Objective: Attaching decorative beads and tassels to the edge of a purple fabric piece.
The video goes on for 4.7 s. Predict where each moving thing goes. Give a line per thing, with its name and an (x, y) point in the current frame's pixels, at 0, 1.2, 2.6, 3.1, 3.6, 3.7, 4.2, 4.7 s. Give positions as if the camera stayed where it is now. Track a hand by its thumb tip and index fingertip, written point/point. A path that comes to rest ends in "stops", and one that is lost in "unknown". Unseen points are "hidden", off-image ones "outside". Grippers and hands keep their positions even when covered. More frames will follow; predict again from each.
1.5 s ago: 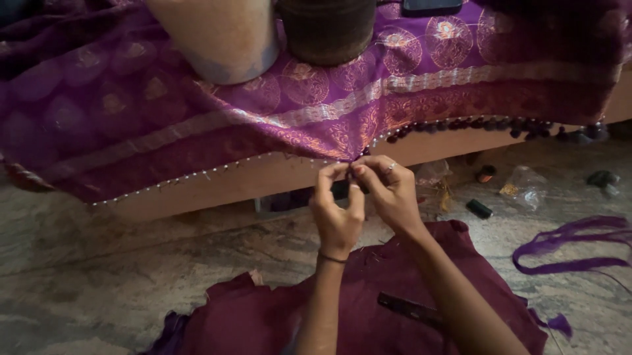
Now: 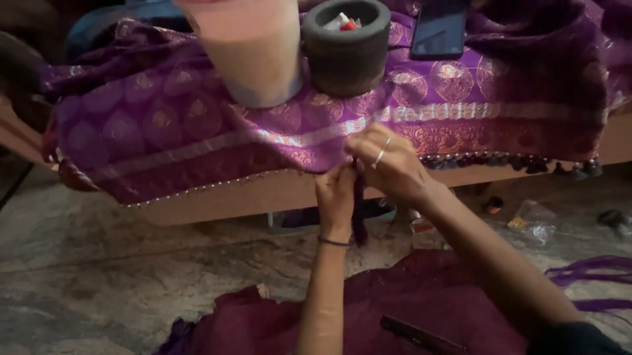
purple silk thread bundle: (359, 202) (365, 122) (357, 210) (383, 203) (369, 208) (370, 208) (370, 198) (357, 201)
purple fabric with gold pattern: (316, 123) (320, 125) (337, 113) (348, 113) (338, 111) (341, 111) (337, 106) (329, 112)
left hand: (350, 166)/(363, 168) (363, 186)/(374, 179) (349, 182)/(347, 173) (361, 171)/(374, 172) (358, 178)/(367, 173) (356, 179)/(365, 172) (346, 176)/(349, 174) (354, 168)/(362, 164)
right hand: (353, 147)/(348, 149) (389, 11)/(378, 24) (368, 183)/(360, 187) (387, 187)/(373, 196) (371, 219)/(366, 229) (378, 210)/(370, 211) (365, 177)/(356, 181) (400, 228)/(400, 219)

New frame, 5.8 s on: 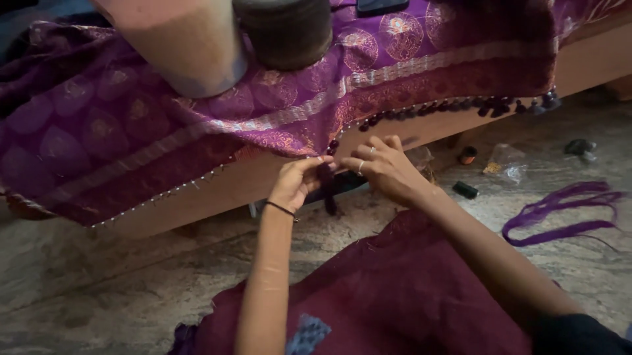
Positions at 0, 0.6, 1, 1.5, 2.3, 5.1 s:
dark comb: (346, 168) (365, 170) (348, 177) (428, 263) (398, 286) (398, 286)
left hand: (317, 158)/(327, 157) (317, 159)/(328, 159) (323, 168)/(331, 164) (323, 170)/(331, 169) (329, 171)/(336, 166) (318, 162)/(322, 162)
right hand: (363, 169)/(342, 160) (375, 178)/(364, 163) (358, 173)/(345, 171) (400, 232)/(395, 227) (332, 181)/(325, 184) (438, 253)/(433, 256)

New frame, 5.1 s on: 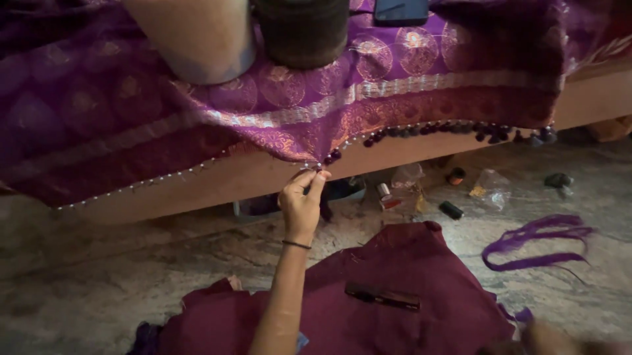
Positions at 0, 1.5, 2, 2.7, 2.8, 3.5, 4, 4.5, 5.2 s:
purple silk thread bundle: (325, 200) (325, 209) (329, 209) (334, 209) (334, 209) (330, 211) (333, 212) (335, 213) (345, 213)
left hand: (322, 173)/(325, 173) (321, 184)/(327, 182) (322, 181)/(317, 176) (326, 186)/(329, 185) (326, 189)/(329, 185) (323, 185)/(322, 186) (323, 183)/(324, 181) (323, 186)/(331, 184) (331, 178)/(330, 187)
right hand: (447, 288)/(440, 288) (329, 183)/(321, 176) (307, 172)/(314, 164) (350, 184)/(343, 174) (344, 186)/(336, 171) (345, 184)/(330, 179) (332, 175)/(323, 172) (335, 184)/(327, 174) (344, 176)/(344, 173)

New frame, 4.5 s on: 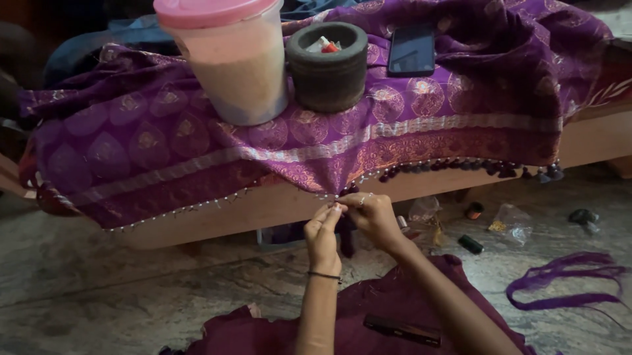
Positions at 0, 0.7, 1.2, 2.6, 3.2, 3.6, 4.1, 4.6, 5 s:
purple silk thread bundle: (347, 235) (356, 235) (348, 218) (359, 234) (359, 229) (353, 236) (352, 228) (351, 233) (342, 219)
left hand: (336, 209)/(344, 207) (343, 202)/(343, 210) (345, 205)/(340, 205) (340, 199)/(342, 199) (348, 204)/(345, 201) (345, 201)/(339, 199) (340, 200)/(339, 201) (332, 191)/(343, 206) (318, 189)/(329, 189)
right hand: (347, 207)/(340, 197) (356, 200)/(355, 198) (354, 196)/(350, 198) (359, 206)/(357, 204) (360, 201)/(356, 198) (352, 196)/(351, 192) (352, 202)/(349, 202) (352, 186)/(354, 188) (350, 198)/(351, 195)

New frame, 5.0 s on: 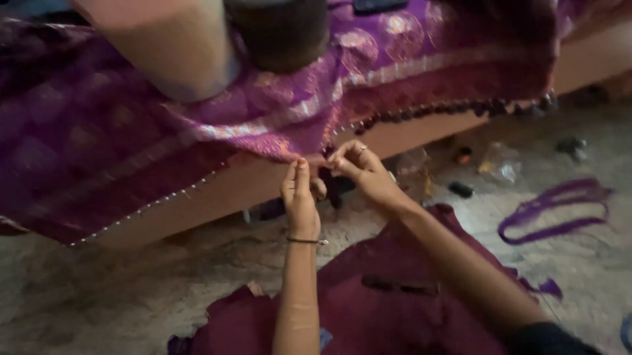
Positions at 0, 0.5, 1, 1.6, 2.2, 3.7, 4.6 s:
purple silk thread bundle: (333, 189) (316, 183) (325, 185) (322, 199) (315, 195) (326, 204) (326, 197)
large scissors: hidden outside (464, 347) (381, 218) (386, 218) (392, 164) (373, 170)
left hand: (302, 162)/(315, 159) (312, 157)/(302, 165) (307, 152)/(303, 163) (298, 170)/(301, 172) (302, 172)/(304, 175) (316, 169)/(326, 167) (317, 171)/(325, 169)
right hand: (339, 166)/(339, 162) outside outside/(476, 354) (397, 235)/(410, 244) (408, 243)/(427, 250) (426, 204)/(430, 174) (403, 188)/(415, 176)

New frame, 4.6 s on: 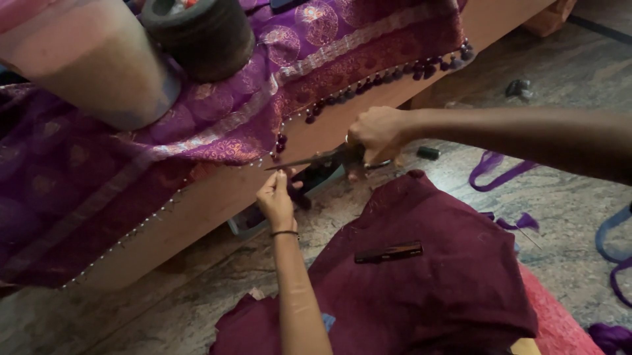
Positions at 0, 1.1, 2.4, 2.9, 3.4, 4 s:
purple silk thread bundle: (297, 194) (365, 218) (431, 223) (436, 231) (438, 218) (360, 186)
left hand: (281, 171)/(290, 167) (272, 189)/(275, 184) unknown
right hand: (366, 167)/(375, 154) (411, 222)/(397, 215) (471, 229)/(470, 232) (473, 230)/(470, 234) (454, 210)/(445, 211) (334, 141)/(329, 139)

